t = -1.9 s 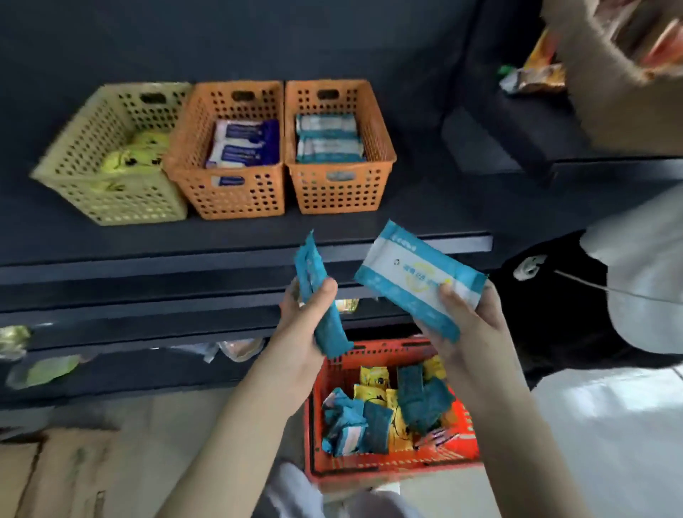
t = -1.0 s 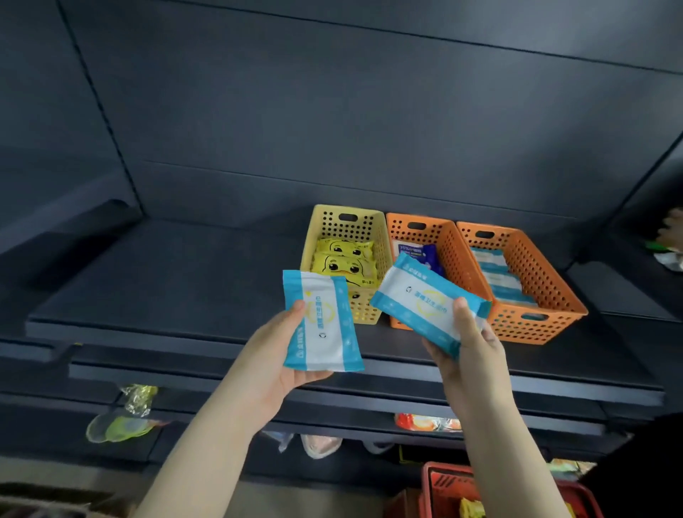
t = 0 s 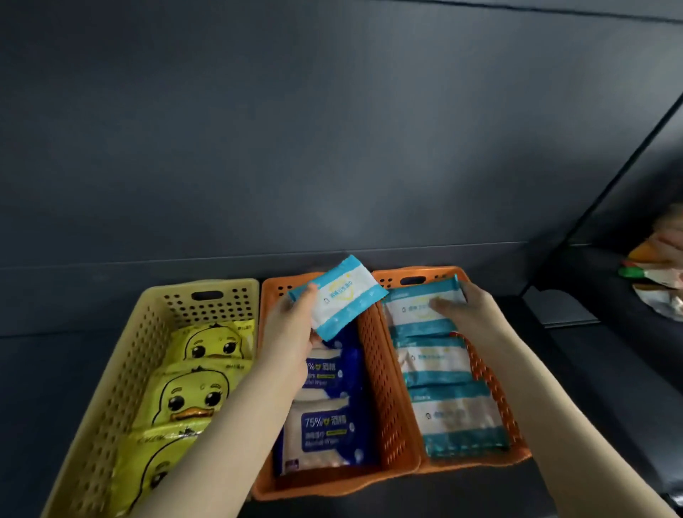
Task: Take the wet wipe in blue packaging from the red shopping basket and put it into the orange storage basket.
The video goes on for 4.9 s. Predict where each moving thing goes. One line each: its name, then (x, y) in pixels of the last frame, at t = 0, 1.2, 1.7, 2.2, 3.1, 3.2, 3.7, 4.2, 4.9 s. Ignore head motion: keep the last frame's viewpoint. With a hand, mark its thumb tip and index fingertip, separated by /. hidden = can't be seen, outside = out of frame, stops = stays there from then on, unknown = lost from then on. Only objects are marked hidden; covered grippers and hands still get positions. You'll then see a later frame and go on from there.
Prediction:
blue and white wet wipe pack: (339, 296) (346, 298) (352, 302) (356, 302) (431, 345) (428, 347) (434, 360) stops
left hand: (316, 284)/(316, 286) (315, 281)/(326, 288) (322, 284)/(332, 294) (326, 283)/(334, 294) (383, 331)/(380, 296) (383, 331)/(380, 296) (386, 331)/(380, 296) (383, 333)/(371, 290) outside
right hand: (432, 301)/(433, 295) (442, 312)/(448, 302) (426, 356)/(446, 341) (416, 341)/(410, 319) (444, 343)/(455, 319) (440, 349)/(451, 324) (422, 351)/(419, 324) (434, 350)/(434, 319) outside

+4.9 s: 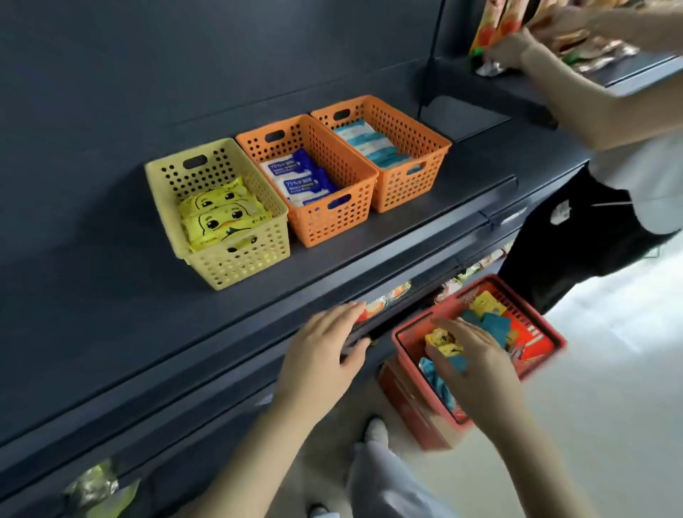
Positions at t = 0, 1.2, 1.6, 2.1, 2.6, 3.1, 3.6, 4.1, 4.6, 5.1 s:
blue and white wet wipe pack: hidden (468, 368) (468, 367) (477, 348) (486, 328) (421, 291) (372, 153) (402, 109) (394, 149) (386, 160)
blue and white wet wipe pack: hidden (445, 365) (440, 370) (448, 346) (423, 356) (320, 361) (326, 193) (331, 126) (325, 128) (335, 129)
left hand: (366, 337)/(364, 302) (449, 368)/(433, 358) (439, 369)/(433, 368) (444, 343)/(447, 347) (389, 355)/(403, 346) (248, 371)/(268, 355) (310, 184)/(314, 147) (311, 109)/(313, 99) (293, 109)/(307, 113) (306, 103)/(322, 116)
right hand: (423, 349)/(431, 325) (471, 356)/(470, 354) (467, 354)/(469, 358) (479, 339)/(487, 350) (503, 338)/(515, 332) (447, 309)/(428, 293) (380, 171)/(360, 163) (409, 103)/(410, 105) (407, 145)/(401, 120) (388, 157)/(397, 149)

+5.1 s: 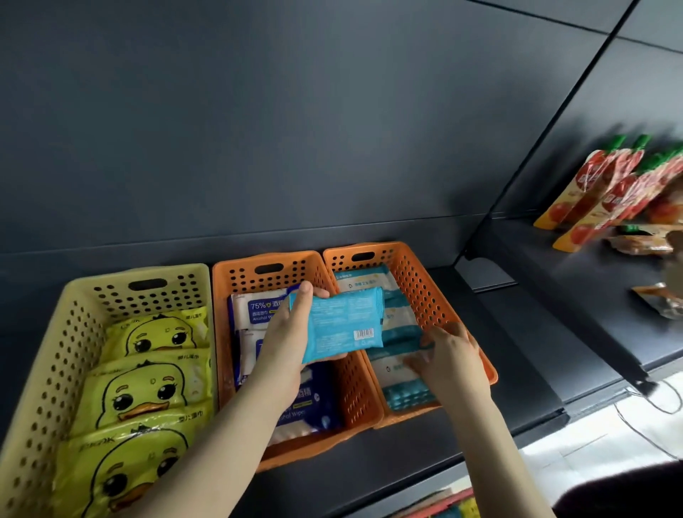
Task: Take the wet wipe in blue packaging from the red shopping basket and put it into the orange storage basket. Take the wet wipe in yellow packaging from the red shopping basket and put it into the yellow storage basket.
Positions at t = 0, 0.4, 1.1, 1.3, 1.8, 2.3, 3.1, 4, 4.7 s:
blue and white wet wipe pack: (339, 324) (370, 322) (362, 313) (399, 281) (367, 281) stops
left hand: (309, 279)/(328, 297) (360, 311)/(368, 294) (326, 301)/(326, 289) (318, 296)/(323, 292) (313, 291)/(340, 299) (322, 300)/(332, 297) outside outside outside
right hand: (406, 351)/(420, 339) (403, 291)/(387, 306) (388, 316)/(394, 310) (424, 282)/(434, 279) (376, 281)/(391, 253) (373, 288)/(380, 268) outside outside outside

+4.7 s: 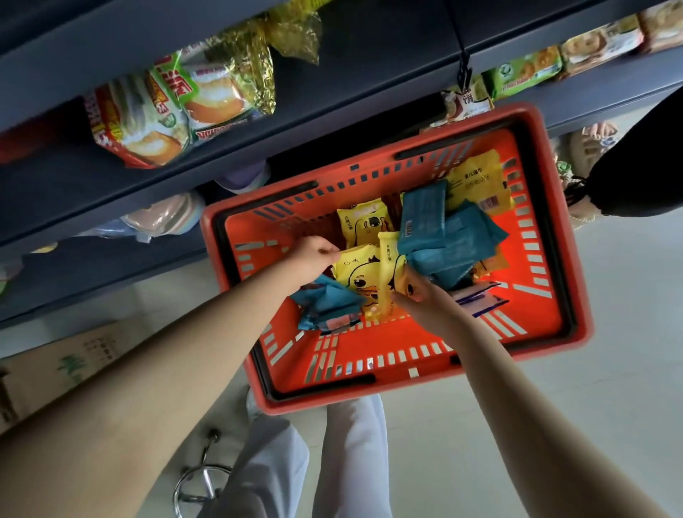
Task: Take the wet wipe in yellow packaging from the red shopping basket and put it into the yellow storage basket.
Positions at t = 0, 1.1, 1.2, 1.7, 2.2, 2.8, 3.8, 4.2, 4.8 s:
yellow duck wet wipe pack: (359, 270) (154, 253) outside hidden hidden hidden hidden hidden hidden
yellow duck wet wipe pack: (393, 269) (323, 284) (284, 339) hidden hidden hidden hidden hidden hidden
left hand: (339, 251)/(339, 250) (104, 243)/(124, 231) unknown
right hand: (389, 290)/(403, 259) (291, 321)/(350, 263) (192, 438)/(322, 269) unknown

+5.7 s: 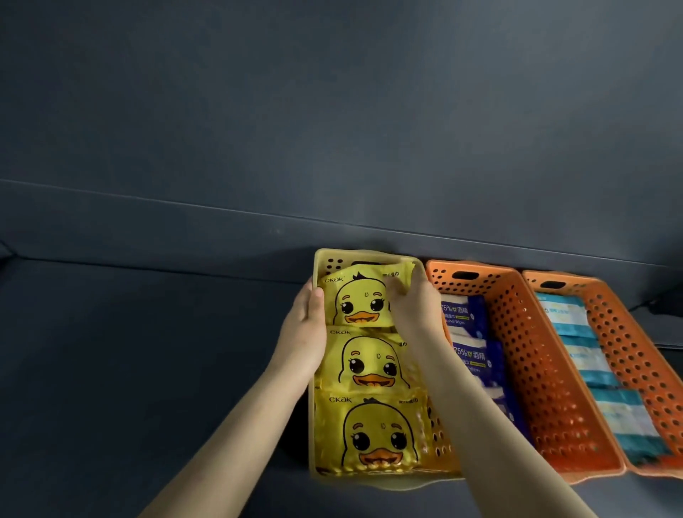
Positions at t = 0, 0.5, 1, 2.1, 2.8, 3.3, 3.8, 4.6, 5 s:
left hand: (320, 281)/(310, 271) (317, 284)/(310, 273) (315, 286)/(308, 273) outside outside outside outside outside outside
right hand: (389, 273)/(402, 274) (341, 304)/(342, 284) (327, 315)/(320, 295) outside outside outside outside outside outside

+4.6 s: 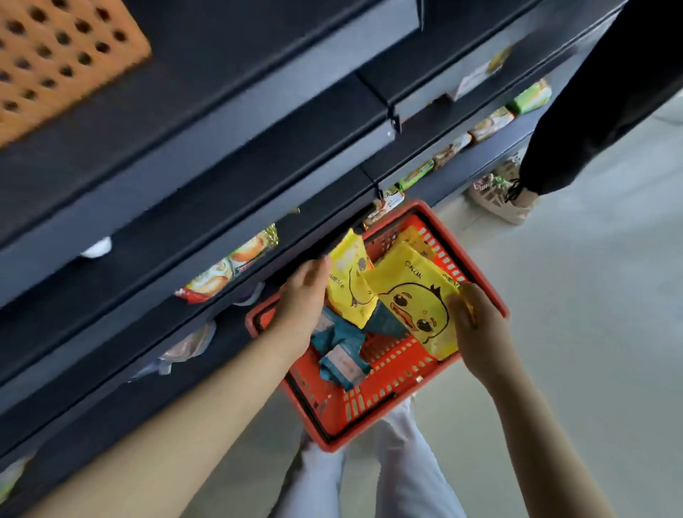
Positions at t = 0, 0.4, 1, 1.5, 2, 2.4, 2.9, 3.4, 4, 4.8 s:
yellow duck wet wipe pack: (349, 278) (306, 265) hidden hidden hidden outside outside outside outside outside
yellow duck wet wipe pack: (417, 300) (461, 231) hidden hidden hidden outside outside outside outside hidden
left hand: (333, 249)/(335, 256) (102, 238)/(225, 184) unknown
right hand: (450, 295)/(443, 293) (559, 168)/(486, 187) unknown

